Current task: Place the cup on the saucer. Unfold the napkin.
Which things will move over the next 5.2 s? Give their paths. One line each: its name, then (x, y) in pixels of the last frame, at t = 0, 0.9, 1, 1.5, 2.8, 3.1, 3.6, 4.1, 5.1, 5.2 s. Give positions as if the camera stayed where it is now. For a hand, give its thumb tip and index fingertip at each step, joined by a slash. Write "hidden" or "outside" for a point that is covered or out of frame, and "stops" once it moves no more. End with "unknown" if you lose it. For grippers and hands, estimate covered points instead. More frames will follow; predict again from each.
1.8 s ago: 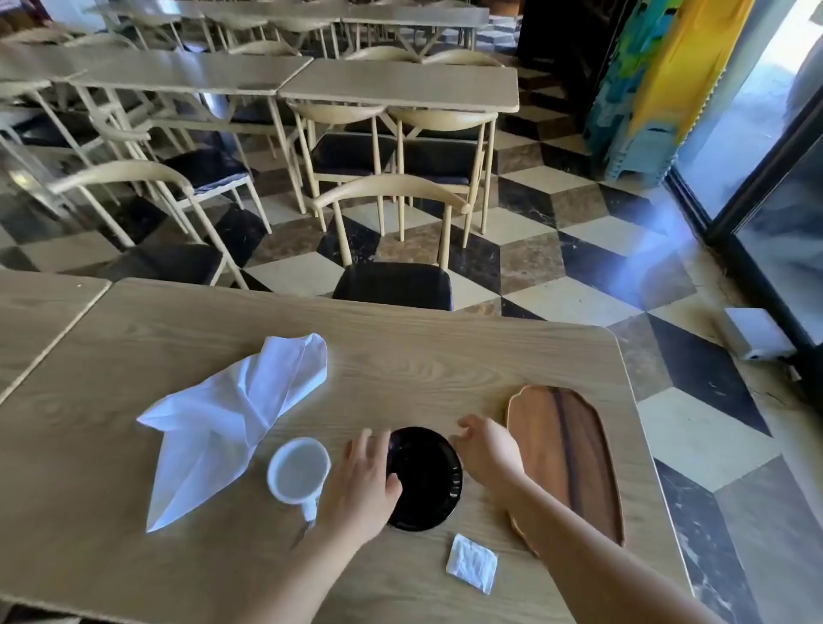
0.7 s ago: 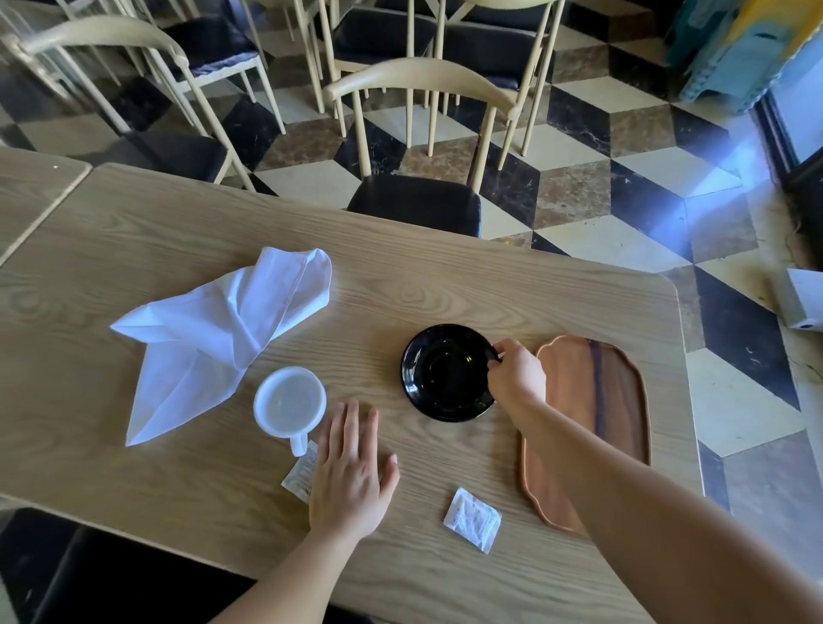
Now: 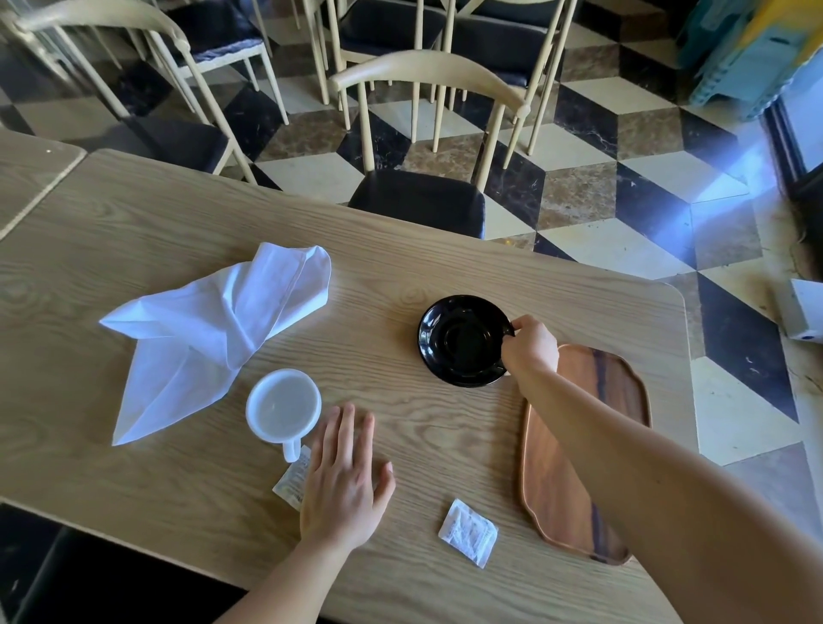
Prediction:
white cup: (283, 408) (283, 408) (283, 408) (285, 407) (451, 329) (474, 327) (471, 334) (470, 337) (444, 324) (444, 324)
left hand: (382, 464)/(364, 420) (379, 478)/(370, 439) (358, 501)/(361, 472) (263, 463)/(241, 429) (265, 465)/(242, 428) (264, 465)/(242, 428) (265, 466)/(243, 427) (262, 466)/(243, 427) (143, 386)/(141, 384) (118, 391)/(128, 388)
right hand: (515, 341)/(511, 327) (421, 377)/(419, 370) (360, 409)/(360, 405) (280, 448)/(312, 454) (461, 358)/(461, 375) (479, 354)/(477, 370) (476, 365)/(473, 380) (475, 359)/(485, 371) (276, 324)/(268, 321) (290, 304)/(275, 302)

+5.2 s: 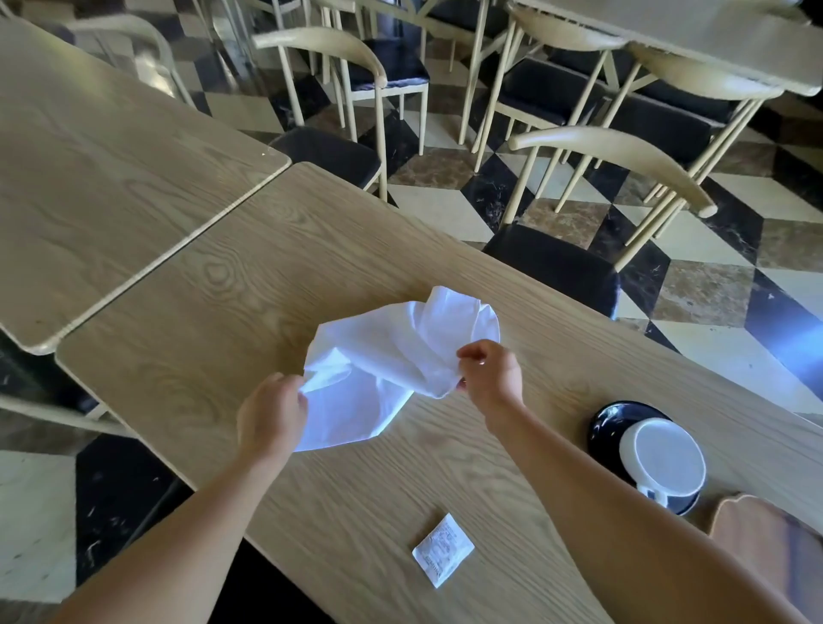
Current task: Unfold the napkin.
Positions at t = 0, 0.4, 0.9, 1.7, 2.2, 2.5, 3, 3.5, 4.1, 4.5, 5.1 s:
white cloth napkin: (392, 358) (404, 346) (433, 442) (416, 399) (428, 395) (429, 395) (427, 424) (432, 425) (426, 421) stops
left hand: (289, 397)/(297, 396) (232, 329)/(248, 312) (302, 481)/(307, 480) (333, 366)/(325, 366) (360, 381)/(322, 372) (320, 409)/(312, 375) (286, 427)/(287, 430) (353, 420)/(351, 388) (348, 358)/(347, 335) (321, 351)/(323, 319) (323, 467)/(325, 426)
right hand: (468, 363)/(455, 358) (582, 325)/(566, 312) (555, 417)/(548, 401) (518, 322)/(522, 314) (501, 411)/(512, 413) (484, 482)/(510, 471) (566, 504)/(555, 486) (552, 357)/(556, 372) (535, 349)/(549, 329) (511, 390)/(521, 356) (516, 496)/(514, 473)

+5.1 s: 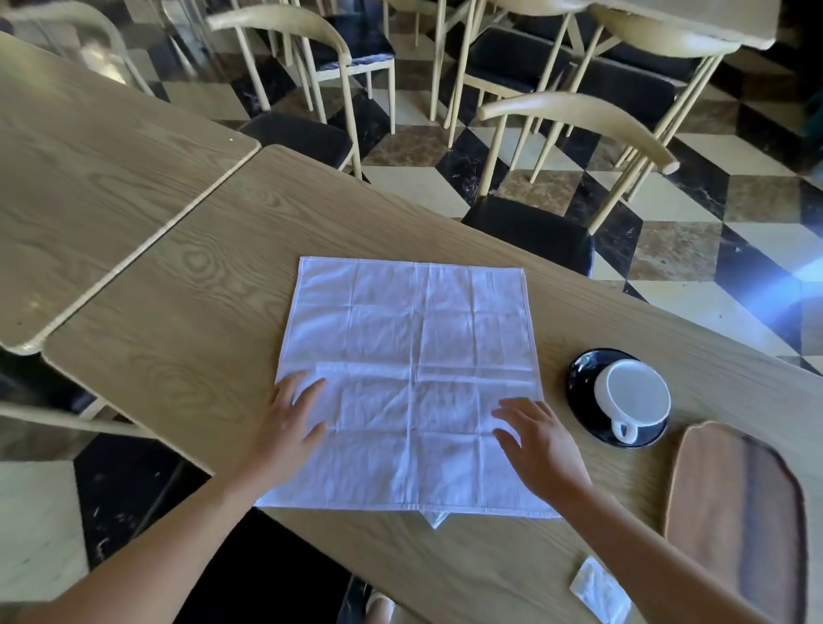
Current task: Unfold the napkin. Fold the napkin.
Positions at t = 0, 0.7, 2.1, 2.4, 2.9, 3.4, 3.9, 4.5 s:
white cloth napkin: (411, 381) (411, 385) (413, 341) (412, 325) (412, 315) stops
left hand: (320, 431)/(318, 394) (242, 495)/(275, 486) (289, 337)/(289, 335) (298, 285)/(298, 284) (310, 255)/(309, 259) (320, 273)/(313, 255) (366, 334)/(354, 299) (339, 337)/(330, 310)
right hand: (501, 439)/(498, 419) (554, 513)/(553, 510) (541, 331)/(544, 335) (526, 287)/(529, 293) (519, 261)/(518, 267) (516, 268)/(527, 260) (376, 339)/(382, 303) (470, 343)/(504, 311)

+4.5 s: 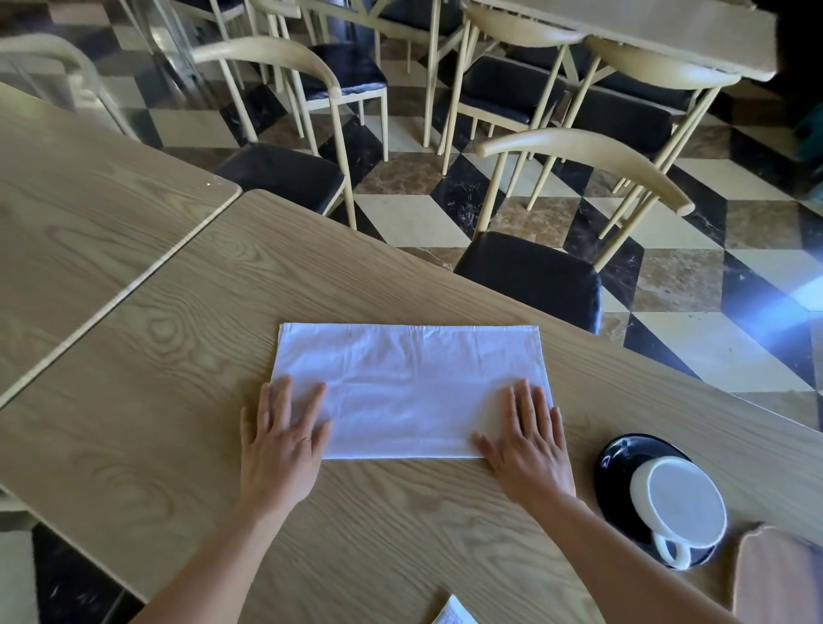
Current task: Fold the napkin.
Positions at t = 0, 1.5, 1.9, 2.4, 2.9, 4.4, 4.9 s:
white cloth napkin: (414, 391) (422, 393) (474, 390) (471, 380) (478, 386) (464, 408) (460, 438)
left hand: (327, 428)/(317, 391) (293, 397)/(293, 405) (449, 378)/(447, 382) (522, 405)/(521, 409) (558, 446)/(553, 441) (396, 452)/(395, 445) (381, 488)/(392, 487)
right hand: (482, 432)/(519, 389) (483, 431)/(521, 389) (501, 417)/(512, 395) (511, 348)/(518, 362) (541, 369)/(546, 361) (529, 453)/(547, 462) (525, 488)/(551, 493)

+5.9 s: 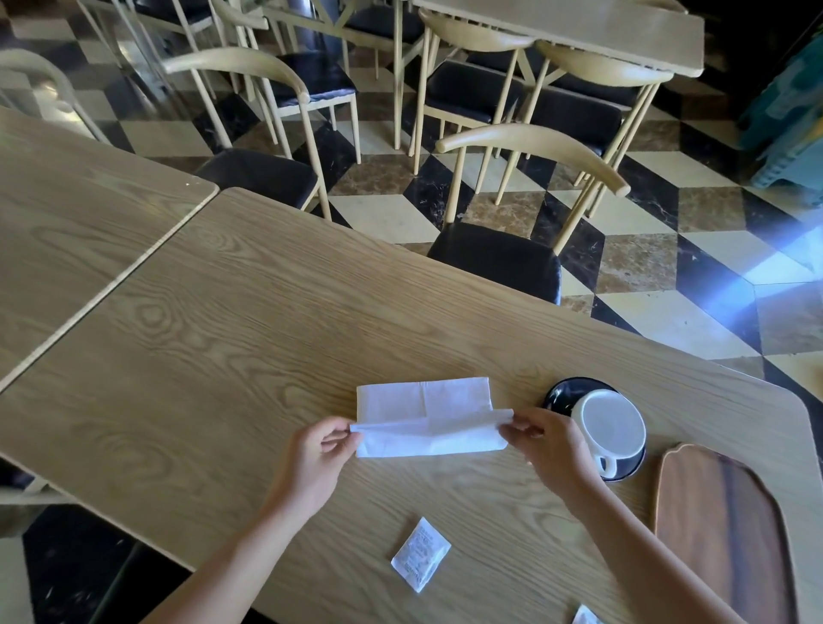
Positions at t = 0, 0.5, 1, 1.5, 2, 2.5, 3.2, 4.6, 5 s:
white cloth napkin: (428, 417) (425, 412) (424, 409) (417, 410) (417, 410) (418, 408) (440, 400) (469, 402) (467, 401)
left hand: (358, 434)/(361, 433) (361, 395)/(360, 397) (365, 407)/(359, 387) (404, 432)/(384, 387) (379, 442)/(350, 407) (369, 418)/(364, 433) (395, 398)/(400, 402) (461, 406)/(458, 373) (470, 417)/(451, 371)
right hand: (500, 426)/(501, 427) (483, 386)/(487, 390) (484, 386)/(490, 384) (434, 411)/(455, 373) (439, 411)/(461, 369) (413, 395)/(418, 372) (496, 424)/(486, 419) (494, 423)/(491, 399) (492, 413)/(486, 379)

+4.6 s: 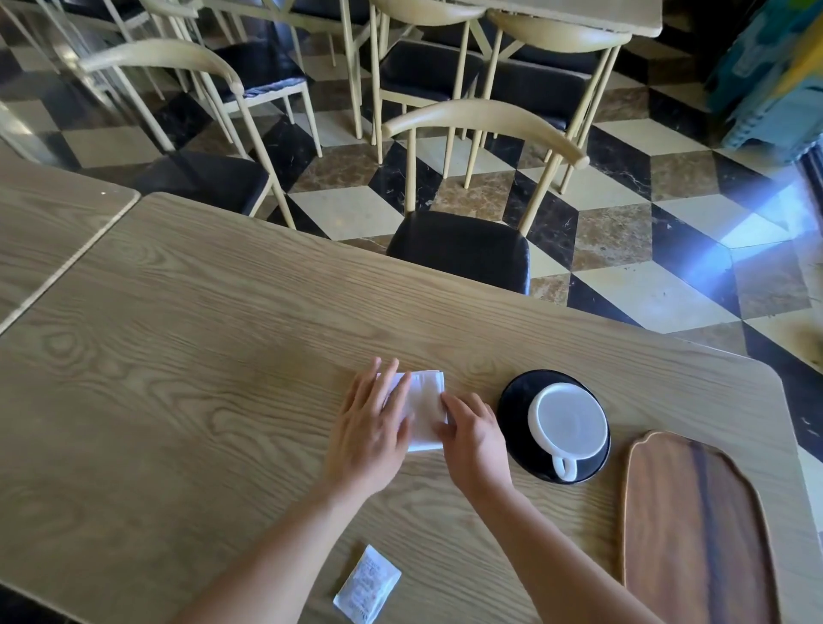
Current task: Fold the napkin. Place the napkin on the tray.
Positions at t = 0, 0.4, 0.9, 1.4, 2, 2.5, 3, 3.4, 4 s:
white cloth napkin: (418, 409) (417, 407) (402, 407) (424, 426) (535, 463) (723, 538) (712, 506) (709, 497) (714, 489)
left hand: (407, 416)/(402, 378) (420, 425)/(398, 375) (402, 431)/(379, 421) (400, 429)/(402, 421) (524, 510)/(491, 431) (684, 554)/(659, 483) (685, 524)/(670, 482) (668, 526)/(677, 504) (684, 517)/(678, 493)
right hand: (447, 430)/(442, 403) (442, 420)/(436, 382) (442, 425)/(438, 378) (431, 423)/(432, 372) (573, 483)/(580, 502) (747, 563)/(756, 560) (741, 521)/(748, 515) (741, 511)/(742, 493) (738, 498)/(740, 480)

